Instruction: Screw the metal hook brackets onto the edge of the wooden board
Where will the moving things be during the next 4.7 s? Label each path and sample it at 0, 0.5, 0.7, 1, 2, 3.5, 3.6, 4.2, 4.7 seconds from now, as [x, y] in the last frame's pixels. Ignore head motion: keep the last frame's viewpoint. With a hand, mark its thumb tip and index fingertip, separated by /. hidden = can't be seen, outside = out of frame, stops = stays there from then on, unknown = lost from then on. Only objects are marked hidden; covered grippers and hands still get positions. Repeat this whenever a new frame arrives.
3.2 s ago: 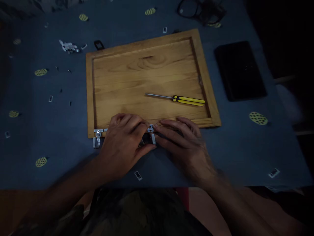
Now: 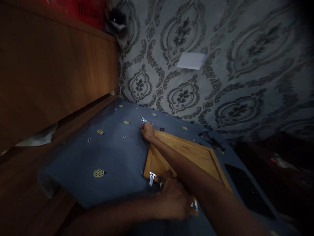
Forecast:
right hand: [137, 130]/[138, 128] [137, 132]/[139, 128] [147, 128]/[151, 125] [149, 135]/[150, 131] [164, 140]/[165, 137] [199, 198]/[194, 196] [200, 198]/[197, 198] [195, 198]/[192, 195] [195, 196]/[191, 195]

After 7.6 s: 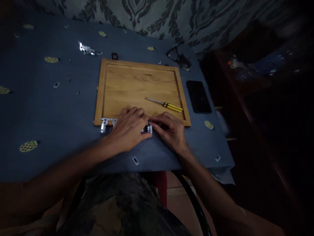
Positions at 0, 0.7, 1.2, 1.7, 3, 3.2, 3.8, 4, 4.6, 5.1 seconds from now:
right hand: [149, 123]/[147, 119] [152, 126]/[147, 121] [151, 126]/[147, 122] [149, 126]/[147, 123] [156, 124]/[152, 121] [156, 126]/[152, 126] [152, 122]/[148, 118] stops

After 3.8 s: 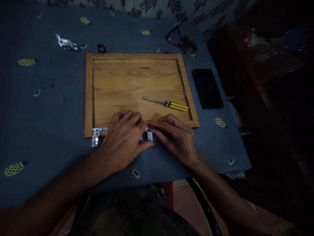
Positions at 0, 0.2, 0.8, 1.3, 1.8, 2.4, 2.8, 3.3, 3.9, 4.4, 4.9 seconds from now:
yellow and black screwdriver: [167, 104] [167, 104] [167, 104] [167, 104] [167, 104] [167, 104] [167, 104] [167, 104] [167, 104] [167, 103] [176, 103]
right hand: [152, 129]/[146, 124] [150, 128]/[145, 124] [151, 126]/[147, 123] [151, 126]/[145, 124] [150, 128]/[145, 128] [151, 130]/[147, 123] [149, 128]/[146, 127] [149, 128]/[145, 126] [149, 129]/[145, 126] [174, 108]/[172, 99] [178, 108]/[177, 102]

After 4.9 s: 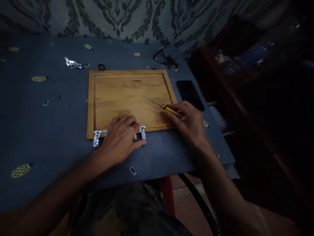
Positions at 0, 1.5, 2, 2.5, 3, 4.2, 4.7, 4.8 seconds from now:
yellow and black screwdriver: [164, 108] [170, 126] [165, 122] [167, 123] [166, 124] [166, 124] [152, 113] [153, 113]
right hand: [166, 112]/[164, 107] [174, 123]/[177, 116] [161, 123]/[165, 109] [159, 123]/[157, 122] [160, 124]/[157, 122] [158, 125]/[157, 123] [139, 117]/[149, 118] [139, 116]/[149, 115]

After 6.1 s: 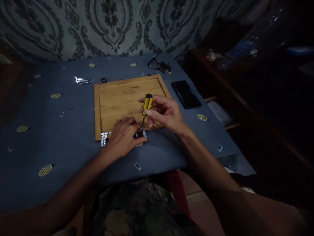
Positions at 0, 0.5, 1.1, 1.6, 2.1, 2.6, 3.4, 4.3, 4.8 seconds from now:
yellow and black screwdriver: [146, 110] [154, 109] [154, 108] [152, 111] [151, 112] [156, 108] [162, 104] [154, 109] [158, 106]
right hand: [143, 114]/[143, 108] [149, 108]/[153, 107] [148, 108]/[152, 107] [146, 113]/[150, 112] [148, 115]/[145, 110] [152, 108]/[150, 105] [156, 106]/[155, 102] [148, 113]/[148, 109] [152, 107]/[151, 105]

